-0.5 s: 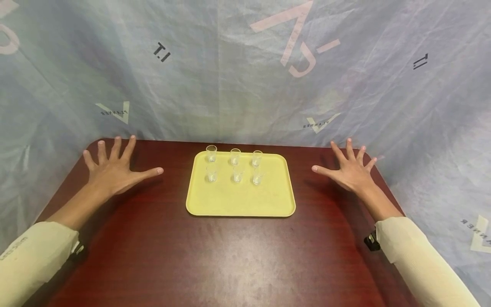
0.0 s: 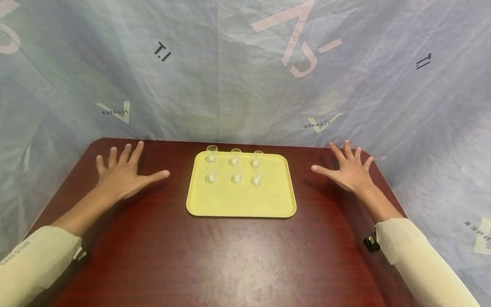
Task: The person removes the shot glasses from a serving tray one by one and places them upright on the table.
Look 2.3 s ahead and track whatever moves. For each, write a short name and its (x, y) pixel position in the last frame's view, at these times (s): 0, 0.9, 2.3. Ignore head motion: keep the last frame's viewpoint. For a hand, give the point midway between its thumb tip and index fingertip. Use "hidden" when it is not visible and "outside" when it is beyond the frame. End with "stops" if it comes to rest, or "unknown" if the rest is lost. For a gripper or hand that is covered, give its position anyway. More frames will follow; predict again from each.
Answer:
left hand: (153, 156) (175, 168) (199, 179)
right hand: (324, 155) (317, 157) (292, 164)

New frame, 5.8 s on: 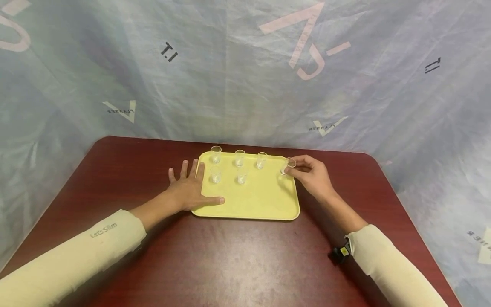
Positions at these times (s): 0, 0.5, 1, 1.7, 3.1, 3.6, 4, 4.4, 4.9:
clear shot glass: (288, 168) (305, 160) (314, 158) (319, 156) stops
right hand: (288, 166) (305, 159) (315, 156) (322, 153) (322, 156) (325, 159) (322, 162) (313, 165) (301, 165)

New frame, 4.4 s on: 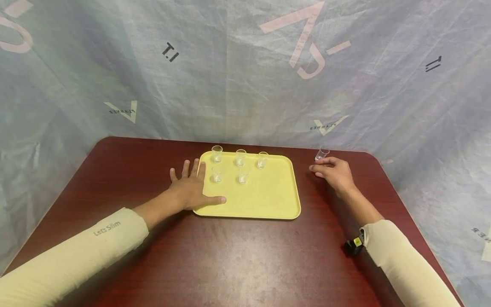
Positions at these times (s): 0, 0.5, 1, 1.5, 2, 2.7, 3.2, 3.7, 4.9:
clear shot glass: (242, 176) (242, 176) (242, 176) (242, 176) (242, 176) (243, 174) (240, 175) (241, 178) (270, 181)
right hand: (313, 164) (302, 164) (288, 165) (266, 173) (254, 175) (244, 174) (240, 176) (240, 178) (270, 178)

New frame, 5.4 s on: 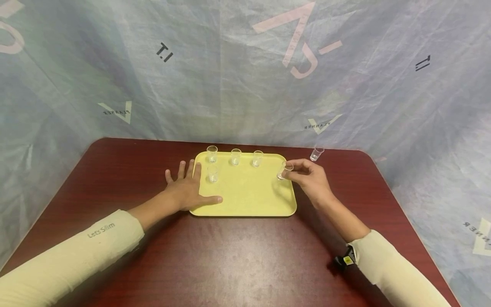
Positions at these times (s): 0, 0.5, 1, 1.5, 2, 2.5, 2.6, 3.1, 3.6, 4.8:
clear shot glass: (285, 172) (304, 163) (319, 159) (330, 156) (333, 155) stops
right hand: (286, 169) (305, 161) (322, 156) (334, 153) (336, 152) (334, 152) (334, 152) (335, 153) (338, 158) (313, 163)

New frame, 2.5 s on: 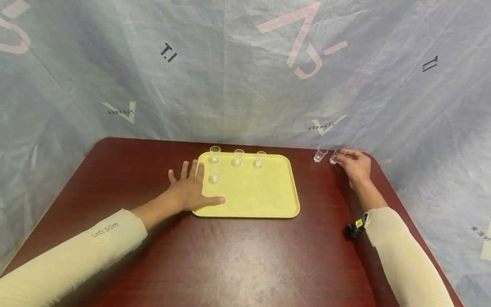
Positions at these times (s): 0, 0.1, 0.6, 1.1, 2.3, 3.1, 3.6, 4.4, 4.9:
right hand: (338, 153) (338, 154) (339, 154) (342, 159) (317, 164) (293, 164) (274, 167) (253, 172) (242, 174)

